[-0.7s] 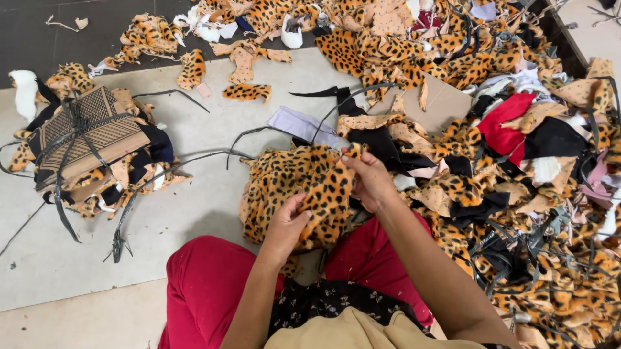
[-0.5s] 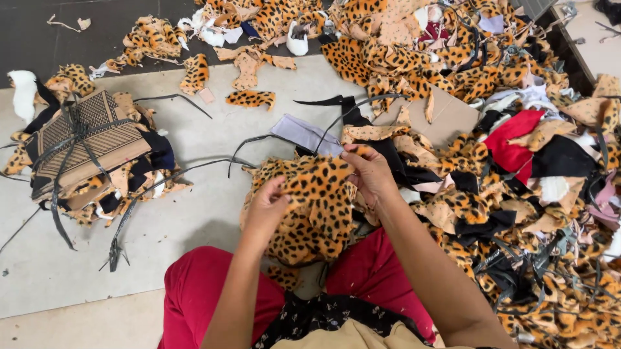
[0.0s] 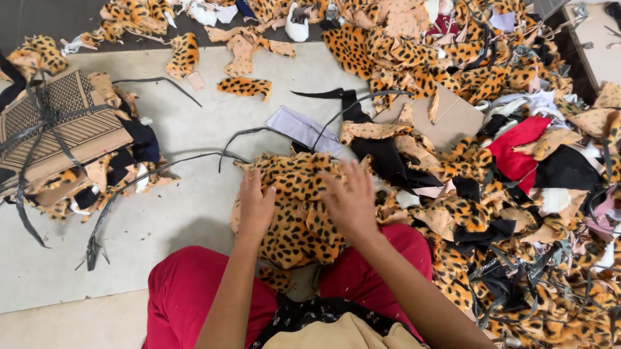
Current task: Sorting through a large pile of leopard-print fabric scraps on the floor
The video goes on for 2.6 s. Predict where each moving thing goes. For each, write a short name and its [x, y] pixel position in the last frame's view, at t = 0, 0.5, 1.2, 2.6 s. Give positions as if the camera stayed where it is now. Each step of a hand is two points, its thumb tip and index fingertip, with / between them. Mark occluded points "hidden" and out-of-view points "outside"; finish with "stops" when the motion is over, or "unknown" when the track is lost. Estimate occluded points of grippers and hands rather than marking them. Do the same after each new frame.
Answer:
left hand: [273, 186]/[258, 168] [297, 208]/[283, 187] [325, 215]/[307, 186] [469, 296]/[469, 265]
right hand: [320, 189]/[322, 171] [292, 209]/[286, 186] [310, 223]/[320, 187] [494, 295]/[487, 294]

